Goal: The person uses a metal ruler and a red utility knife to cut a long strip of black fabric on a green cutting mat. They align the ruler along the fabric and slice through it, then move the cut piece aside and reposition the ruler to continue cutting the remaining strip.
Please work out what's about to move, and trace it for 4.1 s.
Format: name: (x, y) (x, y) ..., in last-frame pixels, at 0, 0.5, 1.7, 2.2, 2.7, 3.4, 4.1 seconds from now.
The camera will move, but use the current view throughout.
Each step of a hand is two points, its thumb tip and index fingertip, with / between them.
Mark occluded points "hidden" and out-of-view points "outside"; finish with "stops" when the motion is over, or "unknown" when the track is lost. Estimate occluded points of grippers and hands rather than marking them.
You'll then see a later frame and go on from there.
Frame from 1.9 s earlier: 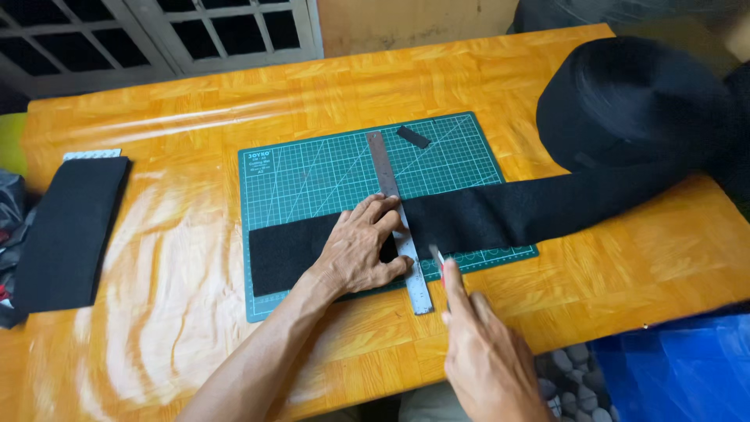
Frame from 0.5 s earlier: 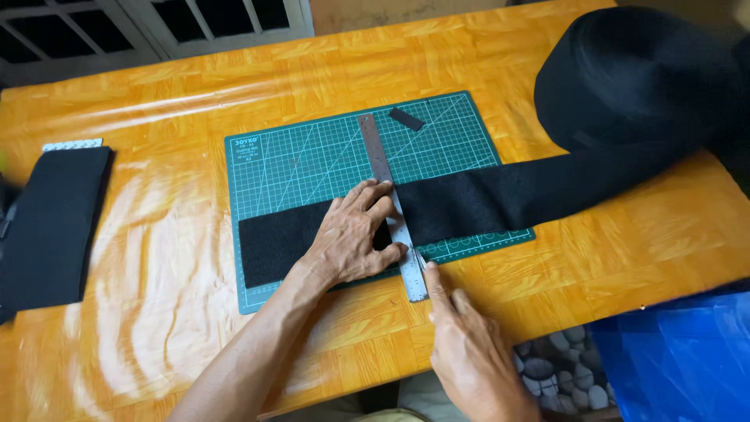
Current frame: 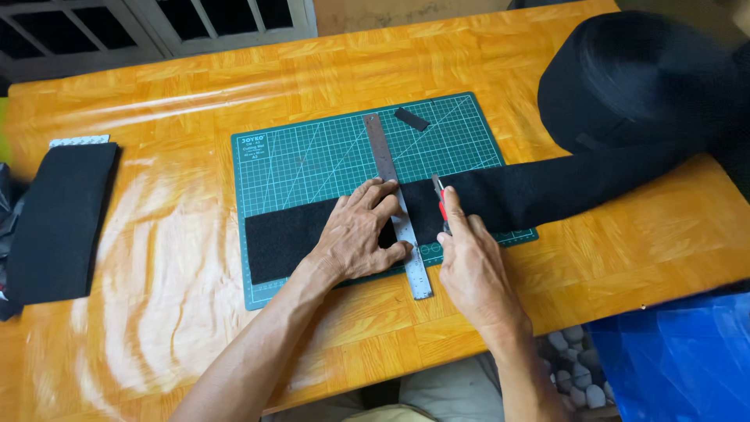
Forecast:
red utility knife: (443, 206) (403, 197) (443, 238) (406, 197) (409, 217) (437, 226) (403, 199)
right hand: (444, 236)/(450, 188) (407, 229)/(407, 185) (451, 292)/(452, 227) (409, 230)/(412, 184) (424, 261)/(416, 210) (439, 266)/(442, 211) (408, 241)/(408, 193)

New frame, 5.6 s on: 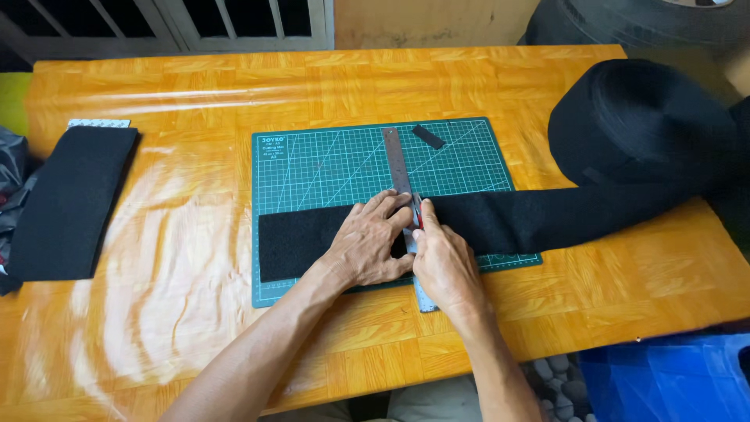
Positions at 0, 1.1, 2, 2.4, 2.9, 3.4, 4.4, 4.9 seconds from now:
red utility knife: (420, 216) (428, 255) (426, 216) (420, 217) (417, 214) (418, 221) (433, 277) (427, 219)
right hand: (418, 232)/(425, 201) (428, 293)/(433, 252) (425, 231)/(431, 202) (419, 233)/(424, 202) (421, 240)/(424, 204) (422, 260)/(425, 218) (447, 332)/(441, 275) (425, 235)/(431, 203)

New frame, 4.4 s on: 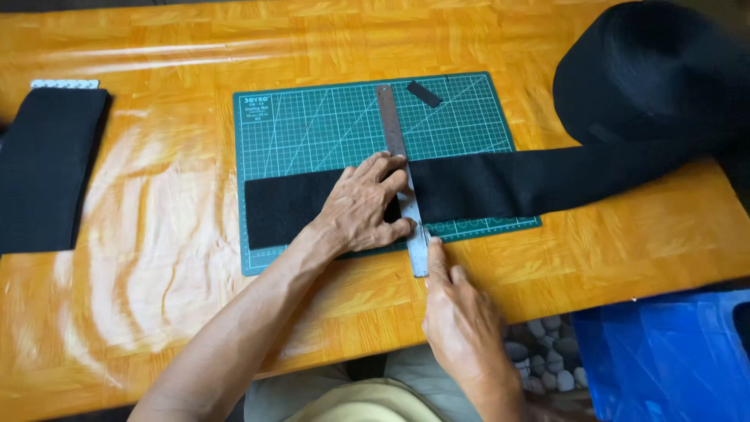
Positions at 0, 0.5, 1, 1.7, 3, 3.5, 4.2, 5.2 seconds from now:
red utility knife: (428, 241) (422, 181) (409, 172) (419, 211) (422, 186) (413, 184) (423, 220) (478, 238)
right hand: (442, 297)/(436, 240) (420, 198)/(427, 165) (409, 205)/(415, 165) (426, 254)/(426, 211) (419, 204)/(425, 168) (415, 222)/(420, 177) (437, 267)/(429, 220) (438, 277)/(496, 220)

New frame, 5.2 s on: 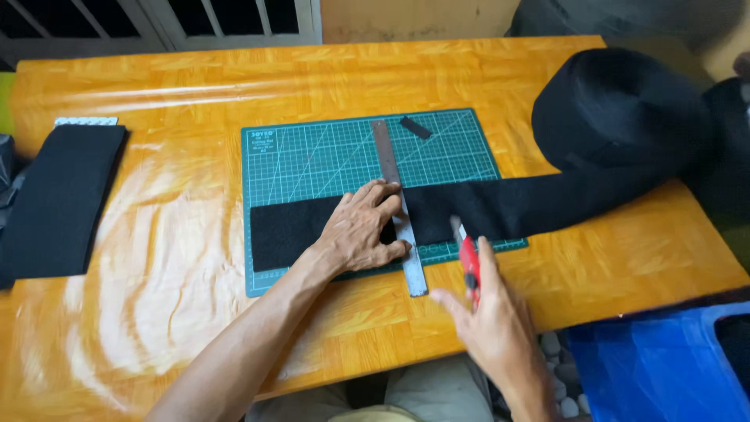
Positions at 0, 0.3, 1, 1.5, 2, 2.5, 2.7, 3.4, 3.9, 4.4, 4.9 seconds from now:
red utility knife: (469, 257) (448, 216) (440, 220) (412, 208) (409, 202) (411, 215) (414, 229) (417, 256) (441, 293) (519, 242) (519, 234)
right hand: (432, 294)/(484, 240) (451, 234)/(452, 216) (436, 237)/(443, 210) (411, 228)/(416, 196) (408, 230)/(412, 193) (417, 251)/(416, 210) (422, 273)/(422, 227) (429, 309)/(424, 254) (429, 323)/(452, 272) (503, 262)/(520, 264) (495, 250)/(516, 249)

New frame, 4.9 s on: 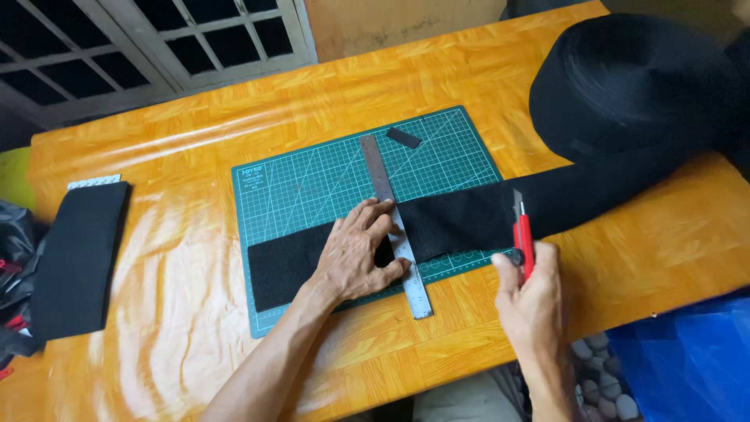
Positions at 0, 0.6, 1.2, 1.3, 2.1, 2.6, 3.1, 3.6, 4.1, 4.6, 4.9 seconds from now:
red utility knife: (523, 238) (498, 223) (624, 116) (608, 105) (583, 114) (620, 158) (629, 161) (588, 179) (457, 243) (470, 228) (472, 227)
roll of black fabric strip: (622, 104) (622, 104) (628, 99) (625, 94) (650, 101) (640, 100) (637, 90) (631, 95) (628, 115) (630, 114) (629, 107)
right hand: (498, 258)/(522, 254) (488, 238)/(512, 221) (601, 141)/(646, 120) (590, 129)/(643, 109) (571, 133)/(608, 122) (601, 167)/(631, 157) (614, 176)/(641, 171) (568, 192)/(594, 170) (439, 258)/(461, 231) (455, 243)/(467, 218) (459, 242)/(469, 217)

